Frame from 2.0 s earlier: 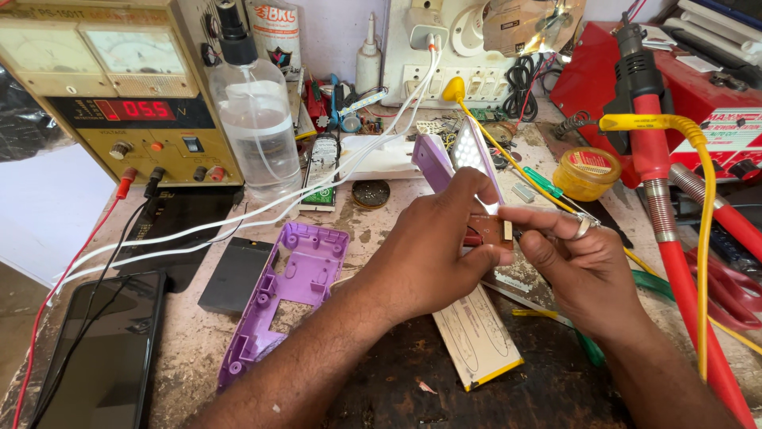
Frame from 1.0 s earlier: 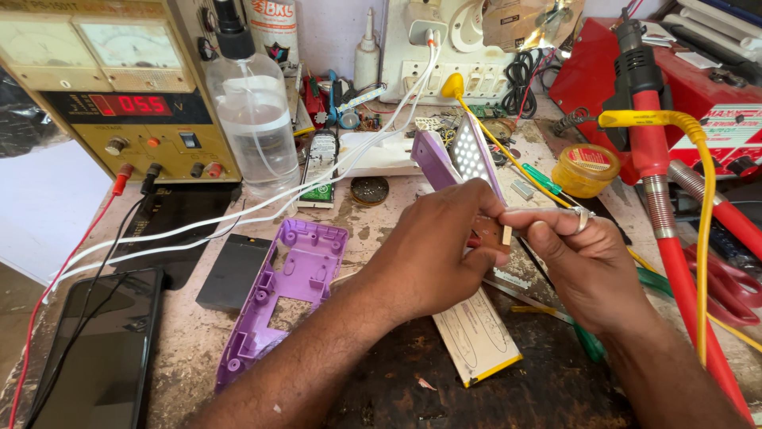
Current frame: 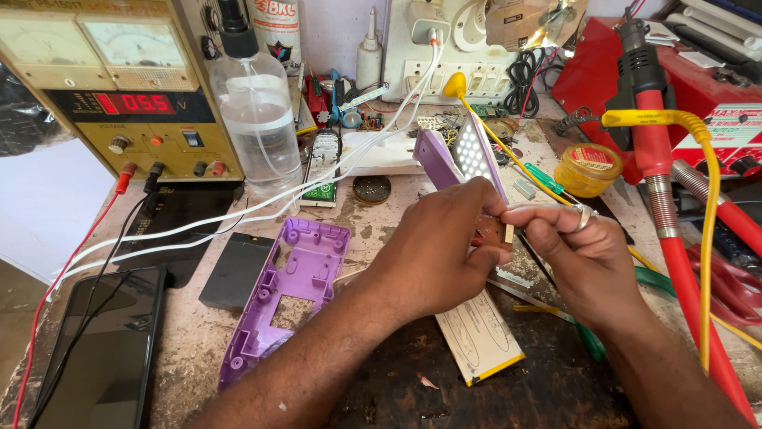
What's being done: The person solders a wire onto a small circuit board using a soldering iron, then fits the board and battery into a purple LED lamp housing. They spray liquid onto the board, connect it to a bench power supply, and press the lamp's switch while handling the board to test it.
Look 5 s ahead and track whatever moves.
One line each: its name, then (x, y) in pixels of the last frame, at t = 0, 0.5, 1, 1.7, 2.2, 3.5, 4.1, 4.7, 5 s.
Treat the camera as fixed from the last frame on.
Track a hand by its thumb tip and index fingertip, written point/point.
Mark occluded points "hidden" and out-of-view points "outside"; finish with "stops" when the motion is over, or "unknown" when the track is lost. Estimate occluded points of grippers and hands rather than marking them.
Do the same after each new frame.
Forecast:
left hand: (497, 253)/(493, 212) (496, 249)/(492, 208) (500, 247)/(487, 208) (508, 246)/(505, 216) (509, 248)/(502, 219) (507, 249)/(503, 221) (506, 248)/(503, 220) (507, 248)/(500, 223) (510, 241)/(496, 211)
right hand: (529, 231)/(512, 221) (521, 243)/(521, 229) (520, 234)/(515, 221) (518, 231)/(522, 223) (517, 227)/(521, 224) (514, 227)/(518, 224) (515, 226)/(516, 224) (516, 224)/(518, 220) (525, 222)/(514, 215)

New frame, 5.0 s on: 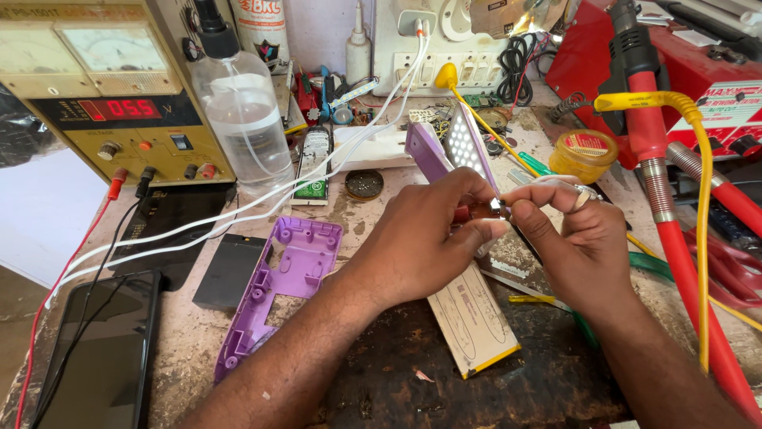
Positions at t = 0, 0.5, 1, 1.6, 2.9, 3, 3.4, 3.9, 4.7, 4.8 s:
small brown circuit board: (483, 211) (483, 215) (480, 225) stops
left hand: (502, 231)/(487, 201) (498, 234)/(483, 207) (495, 250)/(474, 205) (496, 252)/(476, 208) (499, 239)/(480, 210) (498, 238)/(479, 209) (496, 243)/(479, 204) (492, 246)/(474, 194) (493, 243)/(477, 183) (494, 243)/(479, 177)
right hand: (519, 211)/(507, 204) (516, 216)/(508, 210) (507, 229)/(498, 212) (506, 230)/(501, 217) (505, 230)/(506, 215) (506, 228)/(506, 214) (509, 225)/(503, 213) stops

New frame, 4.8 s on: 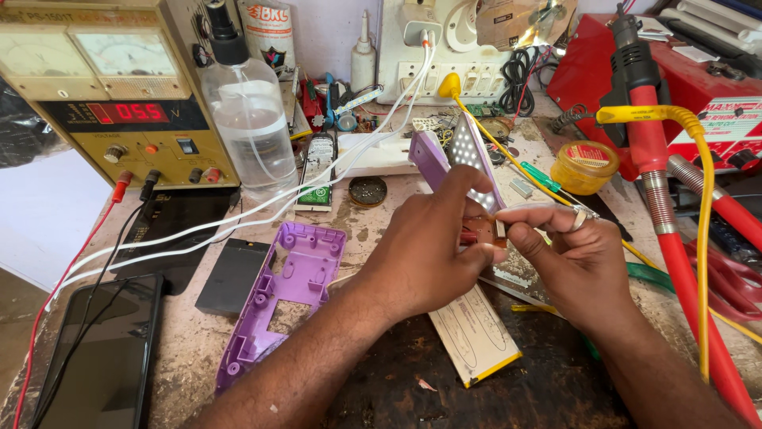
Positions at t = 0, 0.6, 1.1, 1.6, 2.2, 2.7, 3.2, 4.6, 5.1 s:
left hand: (497, 252)/(483, 186) (497, 248)/(488, 199) (494, 245)/(479, 185) (497, 250)/(482, 187) (489, 252)/(481, 183) (488, 248)/(487, 205) (498, 251)/(489, 199) (483, 245)/(481, 184) (483, 249)/(478, 183)

